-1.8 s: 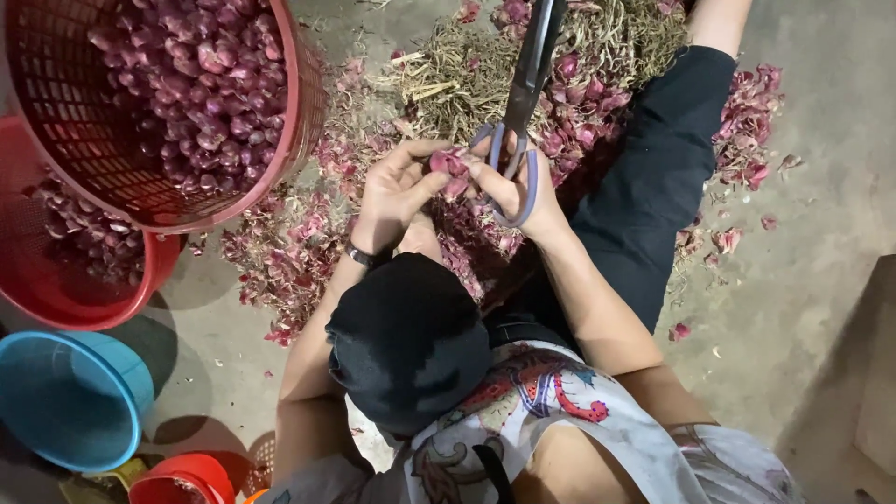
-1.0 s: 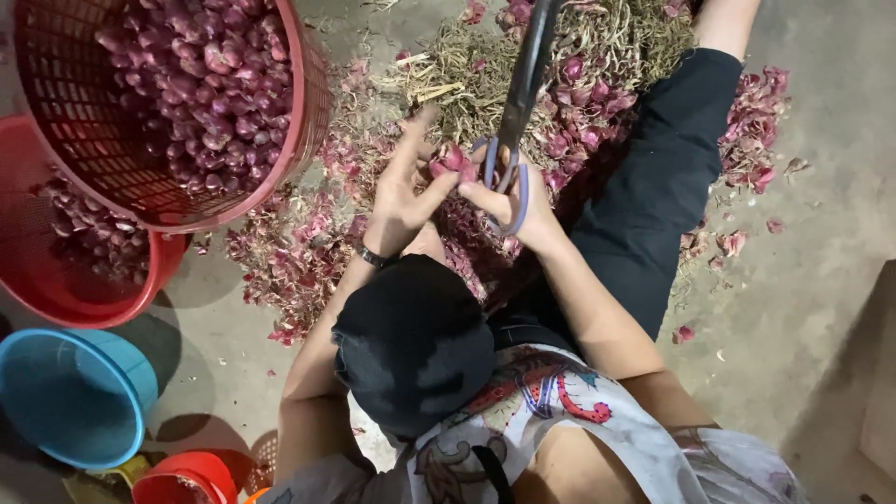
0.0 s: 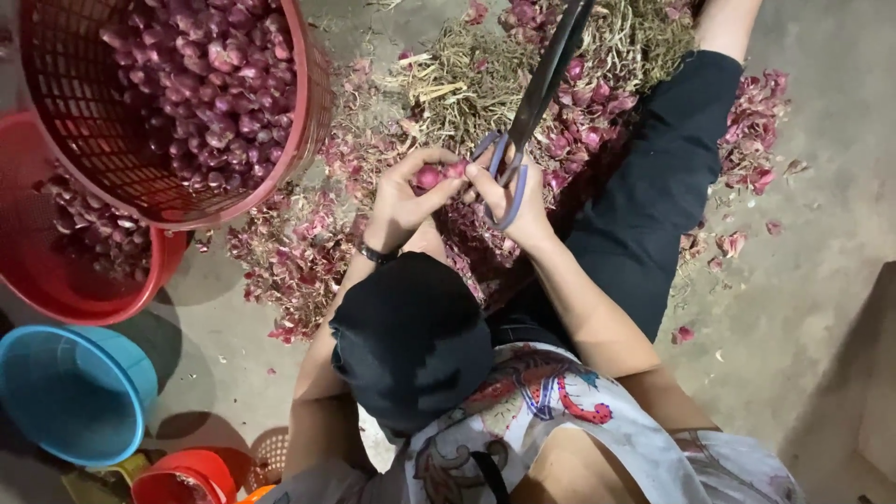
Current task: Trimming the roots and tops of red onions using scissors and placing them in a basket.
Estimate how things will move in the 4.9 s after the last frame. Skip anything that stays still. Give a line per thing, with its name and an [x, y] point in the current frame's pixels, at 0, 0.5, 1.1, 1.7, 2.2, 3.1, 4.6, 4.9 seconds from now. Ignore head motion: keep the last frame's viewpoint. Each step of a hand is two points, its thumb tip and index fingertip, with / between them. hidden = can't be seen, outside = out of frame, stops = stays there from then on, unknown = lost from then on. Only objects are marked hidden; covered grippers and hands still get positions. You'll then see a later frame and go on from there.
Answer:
purple-handled scissors: [519, 134] [507, 191] [506, 180] [488, 200] [481, 197] [486, 206] [497, 164] [522, 156]
red onion: [455, 169] [418, 155] [328, 154] [398, 150] [414, 158] [401, 151] hidden hidden
red onion: [427, 178] [407, 174] [292, 105] hidden hidden hidden hidden hidden
bundle of onions with dried stalks: [462, 81] [462, 81] [462, 81] [462, 81] [462, 81] [462, 81] [486, 80] [498, 76]
left hand: [459, 184]/[454, 159] [411, 157]/[414, 136] [311, 131]/[326, 128] [403, 166]/[398, 130] [414, 167]/[409, 141] [408, 160]/[395, 133] [442, 156]/[449, 140] [453, 177]/[473, 162]
right hand: [468, 165]/[475, 166] [498, 220]/[517, 196] [502, 211]/[518, 206] [484, 234]/[496, 192] [473, 226]/[502, 217] [488, 235]/[507, 216] [495, 177]/[502, 185] [513, 164]/[528, 184]

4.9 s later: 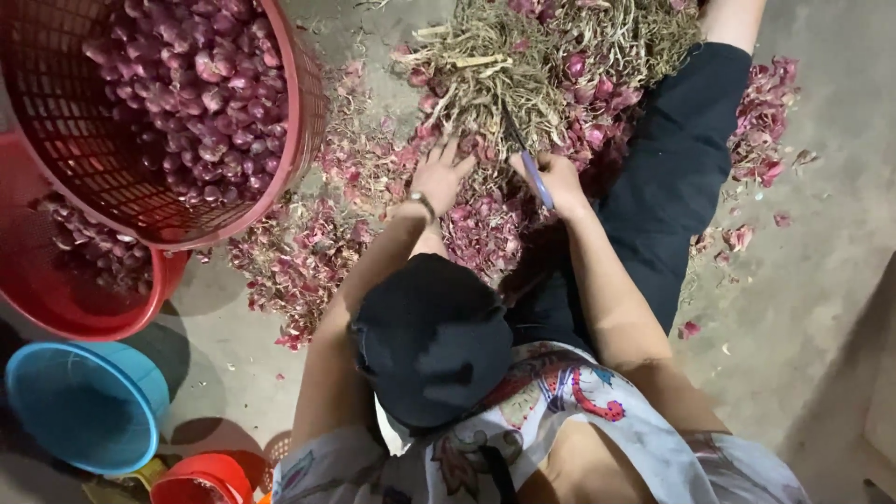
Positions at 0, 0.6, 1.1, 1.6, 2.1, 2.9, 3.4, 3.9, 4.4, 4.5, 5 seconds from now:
purple-handled scissors: [522, 150] [506, 186] [478, 205] [472, 203] [470, 196] [500, 187] [495, 199] [465, 209] [466, 147] [469, 133] [490, 146]
small red onion: hidden [418, 133] [407, 173] [396, 170] [402, 165] hidden hidden hidden hidden hidden hidden
red onion: hidden hidden hidden hidden hidden hidden [396, 139] [414, 179] [425, 165] [427, 161] [439, 161]
bundle of onions with dried stalks: [490, 73] [492, 100] stops
left hand: [454, 174]/[473, 158] [434, 139]/[421, 133] [426, 179]/[427, 170] [397, 166]/[396, 148] [397, 169]/[399, 144] [394, 92]/[395, 85] [412, 144]/[398, 127] [414, 171]/[405, 158] [432, 178]/[419, 146] [432, 176]/[418, 143] [428, 186]/[433, 143]
right hand: [513, 158]/[530, 178] [504, 201]/[514, 206] [479, 223]/[495, 220] [472, 234]/[489, 189] [466, 225]/[493, 213] [494, 211]/[516, 217] [492, 216]/[503, 225] [464, 224]/[481, 237] [442, 189]/[459, 182] [434, 178]/[457, 168] [448, 185]/[464, 169]

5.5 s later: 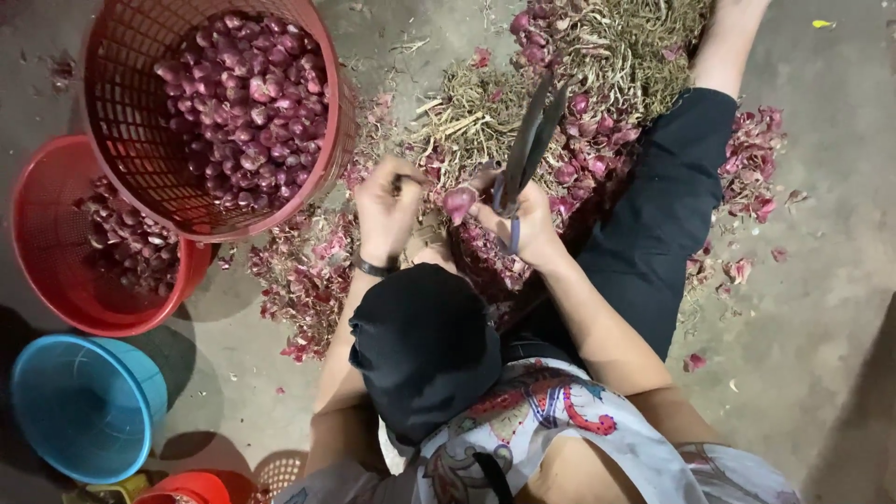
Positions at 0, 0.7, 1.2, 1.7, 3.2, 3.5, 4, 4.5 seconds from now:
purple-handled scissors: [512, 185] [514, 184] [526, 180] [529, 169] [527, 166] [517, 171] [500, 207] [471, 201]
small red onion: hidden hidden hidden hidden hidden hidden [413, 152] [428, 174]
bundle of onions with dried stalks: [479, 123] [479, 123] [479, 123] [479, 123] [501, 91] [499, 90] [503, 111] [503, 111]
left hand: [417, 178]/[427, 172] [423, 172]/[442, 169] [462, 212]/[458, 173] [465, 218]/[465, 185] [450, 150]/[453, 148] [457, 163]/[453, 140] [419, 146]/[418, 150] [423, 155]/[433, 160]
right hand: [459, 210]/[465, 185] [460, 202]/[474, 182] [458, 202]/[477, 189] [473, 196]/[487, 189] [524, 178]/[533, 182] [514, 191]/[522, 195] [493, 211]/[498, 229] [469, 217]/[480, 224]

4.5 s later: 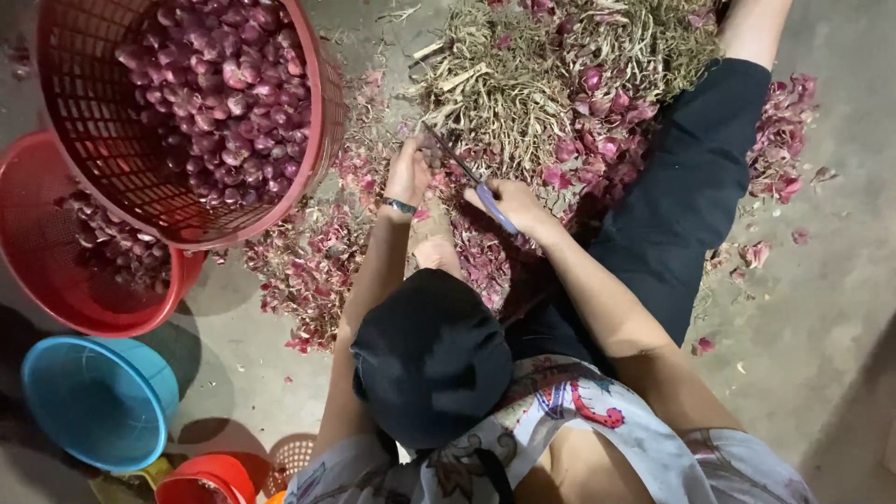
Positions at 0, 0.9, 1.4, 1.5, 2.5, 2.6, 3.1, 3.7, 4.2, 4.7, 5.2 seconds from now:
purple-handled scissors: [472, 179] [518, 127] [501, 144] [494, 148] [519, 168] [521, 179] [537, 155] [524, 160] [514, 160] [494, 202] [484, 194]
small red onion: [426, 151] [456, 156] [459, 164] [461, 167] hidden hidden hidden hidden hidden hidden hidden
bundle of onions with dried stalks: [497, 87] [497, 87] [497, 87] [497, 87] [497, 87] [497, 87] [488, 89] [505, 59] [495, 71] stops
left hand: [419, 131]/[431, 136] [454, 172]/[457, 141] [455, 168]/[461, 160] [456, 167]/[463, 163] [194, 201]/[176, 181] [154, 236]/[150, 199] [447, 158]/[445, 142] [479, 141]/[471, 136] [481, 150]/[469, 141] [434, 155]/[431, 138] [443, 159]/[434, 146]
right hand: [470, 197]/[482, 203] [469, 169]/[483, 152] [462, 185]/[471, 155] [466, 188]/[471, 158] [515, 211]/[522, 196] [512, 205]/[527, 183] [538, 181]/[541, 176] [519, 188]/[531, 181] [509, 183]/[524, 186] [496, 220]/[501, 222] [490, 216]/[499, 217]

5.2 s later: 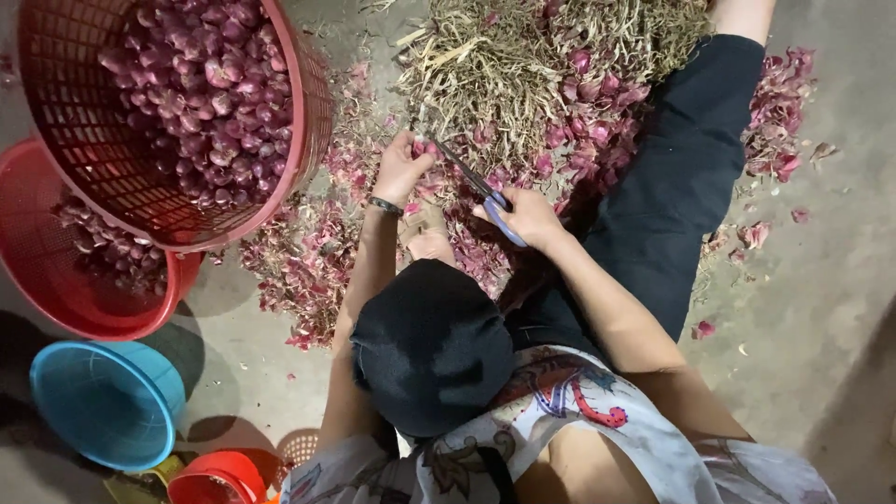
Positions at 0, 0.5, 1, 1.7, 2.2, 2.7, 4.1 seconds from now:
purple-handled scissors: [483, 190] [483, 184] [480, 185] [475, 190] [474, 139] [483, 140] [496, 131]
small red onion: [421, 148] [413, 146] [420, 153] [418, 146] [456, 159] [460, 160] [457, 173]
left hand: [439, 157]/[430, 143] [417, 141]/[403, 127] [424, 152]/[411, 135] [433, 161]/[412, 129] [454, 171]/[448, 137] [452, 166]/[451, 141] [446, 166]/[450, 165]
right hand: [490, 214]/[500, 213] [483, 216]/[505, 193] [475, 213]/[503, 203] [478, 217]/[501, 208] [460, 175]/[473, 167] [467, 171]/[474, 167] [453, 171]/[459, 168]

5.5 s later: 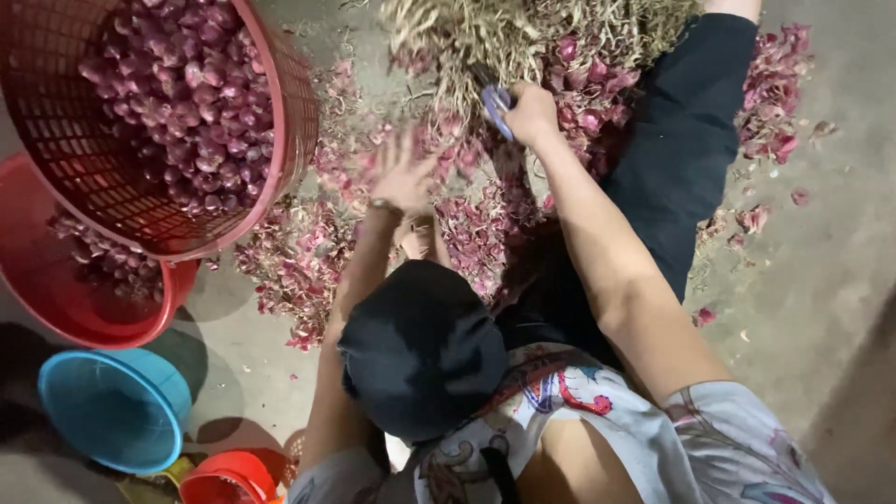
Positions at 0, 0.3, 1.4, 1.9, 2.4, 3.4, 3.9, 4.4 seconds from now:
purple-handled scissors: [486, 81] [480, 74] [462, 167] [468, 129] [495, 149] [448, 201] [445, 156] [449, 160]
small red onion: hidden hidden [390, 58] [390, 58] [357, 46] [373, 166] [409, 183] [420, 202]
left hand: [432, 180]/[437, 156] [394, 187]/[385, 164] [426, 156]/[420, 135] [390, 171]/[399, 158] [359, 57]/[348, 29] [387, 170]/[374, 147] [410, 189]/[403, 163] [410, 194]/[413, 183]
right hand: [489, 112]/[502, 106] [480, 103]/[496, 98] [472, 196]/[484, 193] [459, 172]/[472, 151] [491, 184]/[510, 177] [455, 230]/[469, 219] [424, 197]/[434, 177] [429, 208]/[433, 185]

